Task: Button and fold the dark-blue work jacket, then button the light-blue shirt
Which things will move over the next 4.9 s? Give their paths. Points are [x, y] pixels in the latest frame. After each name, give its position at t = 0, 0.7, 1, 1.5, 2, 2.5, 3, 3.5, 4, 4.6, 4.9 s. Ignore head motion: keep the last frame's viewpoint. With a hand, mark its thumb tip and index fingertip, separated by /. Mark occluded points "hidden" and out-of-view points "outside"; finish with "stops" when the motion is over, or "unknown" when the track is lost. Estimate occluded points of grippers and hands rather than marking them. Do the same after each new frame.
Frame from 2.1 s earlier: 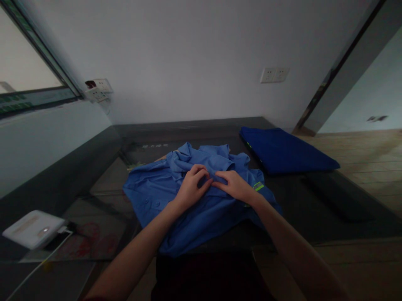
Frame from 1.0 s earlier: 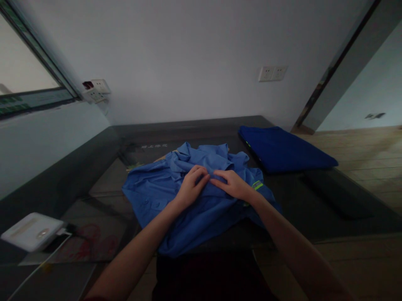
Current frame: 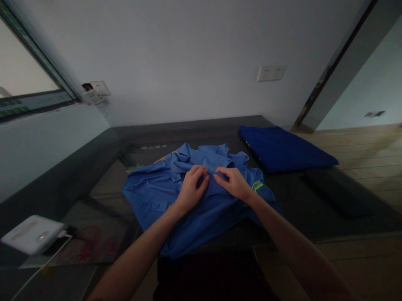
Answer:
left hand: [207, 177]/[208, 180] [208, 179]/[209, 181] [211, 179]/[210, 172] [209, 179]/[210, 176] [211, 181]/[212, 176] [202, 173]/[204, 174] [203, 173]/[204, 173] [206, 176]/[205, 173] [206, 177]/[209, 176] [209, 177]/[206, 180] [209, 177]/[208, 180]
right hand: [213, 176]/[217, 182] [214, 175]/[217, 182] [214, 176]/[217, 183] [213, 177]/[217, 185] [215, 177]/[219, 185] [235, 164]/[237, 173] [223, 167]/[217, 162] [211, 179]/[215, 183] stops

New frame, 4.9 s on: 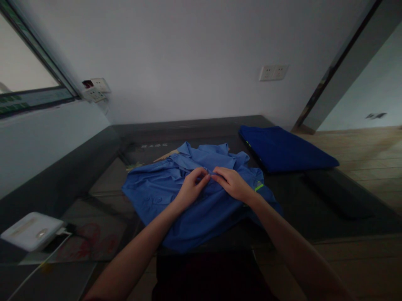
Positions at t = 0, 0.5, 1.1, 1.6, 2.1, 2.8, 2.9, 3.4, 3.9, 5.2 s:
light-blue shirt: [199, 200] [199, 201] [199, 201] [197, 200] [197, 201] [199, 203] [198, 203] [203, 196] [207, 195] [212, 202]
left hand: [210, 176]/[208, 179] [208, 175]/[206, 180] [208, 179]/[208, 181] [210, 174]/[211, 172] [212, 179]/[209, 175] [208, 181]/[209, 179] [207, 180]/[209, 178] [213, 187]/[210, 168] [208, 186]/[199, 168] [210, 183]/[206, 165]
right hand: [211, 176]/[215, 181] [213, 174]/[217, 180] [211, 175]/[216, 183] [212, 175]/[217, 183] [212, 176]/[216, 184] [211, 181]/[212, 184] [213, 180]/[213, 184] [246, 153]/[244, 162] [243, 173]/[244, 170] [237, 174]/[232, 170]

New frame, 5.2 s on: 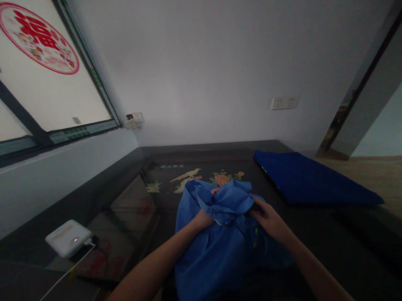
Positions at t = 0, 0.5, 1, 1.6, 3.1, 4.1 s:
light-blue shirt: [223, 230] [135, 144] [158, 184] [147, 187] [144, 187] [144, 187]
dark-blue work jacket with reflective stripes: [309, 179] [309, 179] [309, 179] [309, 179] [307, 178] [221, 201]
left hand: [223, 209]/[219, 190] [139, 132]/[122, 118] [156, 168]/[154, 157] [175, 188]/[175, 178] [207, 201]/[213, 195] [188, 182]/[187, 179]
right hand: [249, 203]/[245, 197] [250, 204]/[245, 203] [244, 211]/[238, 211] [242, 216]/[235, 216] [283, 185]/[285, 181] [211, 259]/[196, 235]

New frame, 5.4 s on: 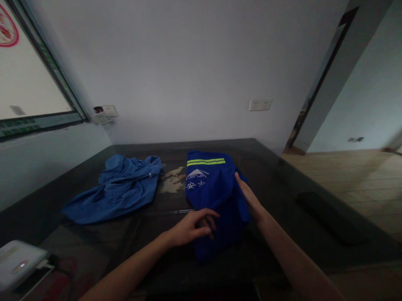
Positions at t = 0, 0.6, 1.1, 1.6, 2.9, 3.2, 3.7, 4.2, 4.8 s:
dark-blue work jacket with reflective stripes: [217, 197] [209, 206] [203, 190] [209, 233] [209, 230] [212, 229] [212, 226] [216, 213] [216, 218]
left hand: [214, 233]/[220, 218] [199, 198]/[196, 204] unknown
right hand: [233, 172]/[224, 174] [206, 206]/[207, 210] [285, 186]/[280, 185] [308, 217]/[305, 210] [279, 168]/[281, 163] [245, 178]/[241, 174] [227, 192]/[224, 183] [236, 181]/[236, 174] [239, 194]/[242, 184]

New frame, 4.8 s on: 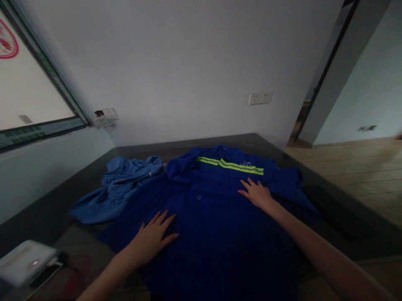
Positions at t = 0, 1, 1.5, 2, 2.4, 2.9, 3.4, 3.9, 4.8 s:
dark-blue work jacket with reflective stripes: [215, 216] [213, 223] [214, 223] [215, 223] [214, 221] [213, 224] stops
left hand: [178, 231]/[178, 213] [154, 211]/[164, 202] [199, 208]/[202, 195] [199, 216]/[206, 203] [198, 212]/[201, 207] [209, 191]/[209, 197] [214, 192]/[215, 189] [214, 192]/[211, 191] [215, 193]/[213, 198]
right hand: [239, 191]/[242, 181] [246, 218]/[244, 209] [237, 177]/[230, 174] [234, 178]/[235, 176] [231, 161]/[235, 165] [220, 172]/[222, 175] [215, 184]/[215, 186] [212, 188]/[214, 192] [213, 187]/[216, 193]

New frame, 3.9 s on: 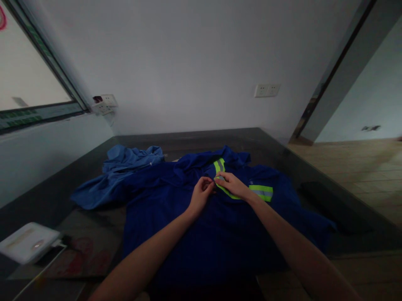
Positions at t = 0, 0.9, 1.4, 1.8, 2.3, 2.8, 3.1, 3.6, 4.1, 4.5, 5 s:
right hand: [214, 179]/[215, 183] [215, 178]/[218, 184] [215, 180]/[217, 181] [214, 179]/[217, 182] [215, 180]/[216, 183] [212, 186]/[213, 188] [215, 182]/[216, 184] [220, 176]/[218, 175] [242, 160]/[241, 161] [242, 160]/[241, 158] [215, 183]/[210, 178]

